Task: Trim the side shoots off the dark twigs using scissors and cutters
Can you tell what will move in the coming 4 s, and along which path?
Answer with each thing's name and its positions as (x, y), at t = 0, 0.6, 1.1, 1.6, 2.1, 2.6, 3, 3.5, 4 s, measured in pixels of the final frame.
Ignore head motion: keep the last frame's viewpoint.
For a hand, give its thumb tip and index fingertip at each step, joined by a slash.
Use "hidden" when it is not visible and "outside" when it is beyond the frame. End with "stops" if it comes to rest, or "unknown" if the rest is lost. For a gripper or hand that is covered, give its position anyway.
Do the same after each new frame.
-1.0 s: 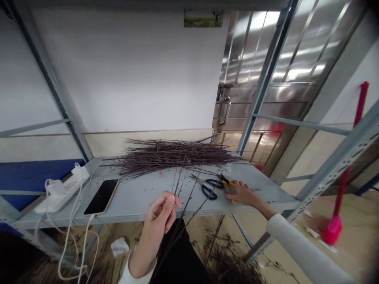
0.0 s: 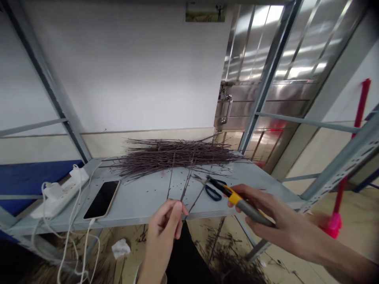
yellow-handled cutters: (237, 200) (225, 208) (221, 204) (217, 202) (225, 221) (312, 190) (357, 179) (241, 185) (237, 183)
dark branched twig: (181, 200) (191, 210) (190, 210) (190, 211) (191, 204) (178, 204) (178, 200) (177, 198) (169, 194)
left hand: (179, 202)/(185, 218) (190, 211)/(194, 229) (192, 212)/(195, 231) (192, 210)/(197, 229) (190, 204)/(194, 218) (178, 203)/(183, 217) (177, 201)/(183, 212) (176, 198)/(172, 195) (179, 191)/(177, 188)
right hand: (245, 216)/(229, 191) (238, 222)/(213, 201) (228, 209)/(215, 191) (222, 202)/(216, 189) (222, 233)/(217, 234) (279, 204)/(269, 201) (314, 164)/(339, 153) (233, 189)/(240, 186) (232, 187)/(238, 184)

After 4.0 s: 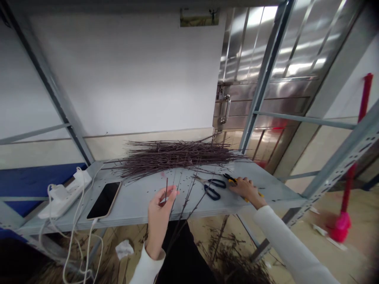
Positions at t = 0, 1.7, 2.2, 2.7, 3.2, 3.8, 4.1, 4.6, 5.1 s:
dark blue-handled scissors: (210, 185) (276, 184) (274, 209) (270, 251) (183, 197) (189, 189) (191, 184) (192, 186) (195, 203)
dark branched twig: (166, 193) (158, 179) (152, 177) (153, 177) (158, 183) (157, 185) (159, 186) (162, 189) (157, 190)
left hand: (175, 191)/(174, 188) (172, 172)/(171, 170) (164, 171)/(163, 171) (163, 170)/(161, 172) (169, 177)/(167, 179) (167, 181)/(175, 187) (167, 187)/(172, 192) (172, 190)/(174, 187) (167, 191)/(168, 189)
right hand: (231, 186)/(237, 184) (254, 179)/(259, 181) unknown

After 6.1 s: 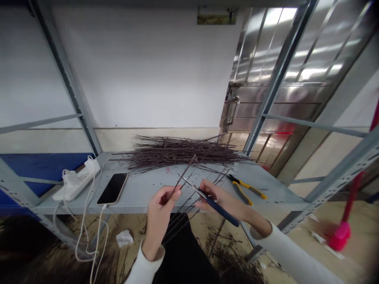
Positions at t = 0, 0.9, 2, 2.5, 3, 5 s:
dark blue-handled scissors: (208, 200) hidden hidden hidden hidden (225, 191)
dark branched twig: (175, 187) (180, 187) (183, 200) (187, 204) (185, 196) (167, 194)
left hand: (180, 189)/(181, 189) (181, 191)/(184, 193) (186, 200)/(189, 198) (192, 208)/(196, 207) (196, 199)/(195, 200) (180, 191)/(180, 192)
right hand: (195, 204)/(204, 197) (201, 192)/(208, 181) (201, 203)/(213, 199) (220, 206)/(225, 206) (208, 208)/(217, 203) (219, 190)/(222, 188)

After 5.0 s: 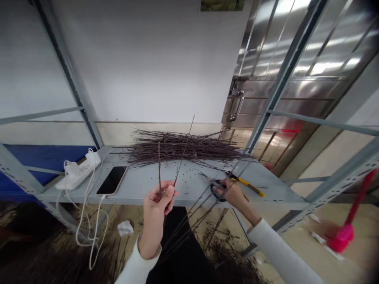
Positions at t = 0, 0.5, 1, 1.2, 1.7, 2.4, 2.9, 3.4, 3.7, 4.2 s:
yellow-handled cutters: (242, 181) (239, 180) (285, 188) (253, 185) (202, 193) (197, 197) (196, 193) (199, 202) (198, 208) (203, 194)
dark blue-handled scissors: (216, 185) (205, 182) stops
dark branched twig: (160, 187) (161, 187) (165, 183) (171, 183) (172, 193) (176, 196) (176, 199) (177, 191) (180, 193) (182, 195)
left hand: (173, 185)/(173, 186) (175, 185)/(175, 187) (173, 181)/(173, 179) (178, 182)/(178, 181) (178, 191)/(179, 190) (184, 196)/(186, 196) (188, 196)/(186, 201) (185, 193)/(185, 197) (186, 194)/(187, 198) (188, 196)/(187, 200)
right hand: (216, 186)/(220, 185) (239, 188)/(243, 184) (282, 190)/(281, 186) (255, 199)/(252, 181) (220, 210)/(208, 191) (214, 207)/(203, 191) (211, 197)/(201, 184) (208, 217)/(204, 213) (215, 231)/(200, 217) (216, 205)/(206, 190)

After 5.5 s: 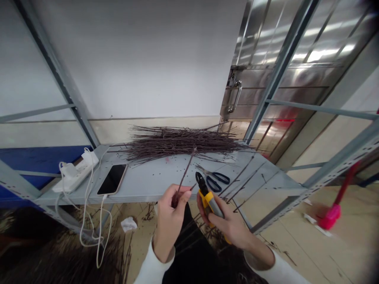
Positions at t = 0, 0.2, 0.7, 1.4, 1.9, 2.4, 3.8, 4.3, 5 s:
yellow-handled cutters: (208, 201) (209, 200) (213, 195) (218, 194) (328, 179) (244, 172) stops
dark blue-handled scissors: (213, 178) (213, 178) (213, 178) (213, 178) (213, 178) (213, 178) (219, 188) (227, 174) (196, 186)
dark branched twig: (179, 188) (182, 189) (181, 190) (182, 192) (161, 192) (169, 189) (167, 190) (162, 187) (161, 184)
left hand: (187, 191)/(188, 193) (188, 191)/(189, 195) (188, 193)/(190, 197) (186, 197)/(185, 201) (171, 195)/(170, 195) (178, 191)/(177, 193) (179, 191)/(179, 193) (174, 188)/(174, 188) (172, 181)/(173, 182)
right hand: (206, 218)/(201, 204) (209, 215)/(202, 202) (216, 204)/(206, 189) (218, 206)/(216, 194) (307, 172)/(318, 171) (239, 177)/(241, 173) (217, 198)/(212, 188) (218, 178)/(222, 176) (194, 196)/(193, 186)

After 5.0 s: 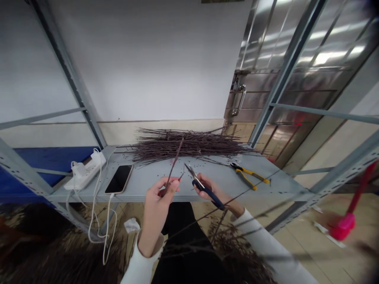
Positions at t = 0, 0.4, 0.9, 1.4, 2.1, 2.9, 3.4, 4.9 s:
dark blue-handled scissors: (201, 186) (210, 193) (211, 191) (221, 183) (295, 195) (217, 199) (216, 199) (280, 205)
dark branched twig: (168, 184) (178, 184) (177, 185) (173, 183) (172, 183) (180, 187) (179, 187) (176, 175)
left hand: (178, 181)/(179, 182) (185, 184)/(185, 187) (186, 186)/(185, 188) (181, 183)/(181, 186) (182, 181)/(181, 180) (186, 188)/(185, 188) (186, 189)/(185, 189) (187, 172)/(188, 177)
right hand: (199, 196)/(198, 187) (208, 204)/(206, 192) (204, 201)/(211, 189) (210, 186)/(223, 184) (279, 192)/(282, 198) (206, 204)/(221, 200) (205, 205)/(220, 200) (268, 203)/(259, 204)

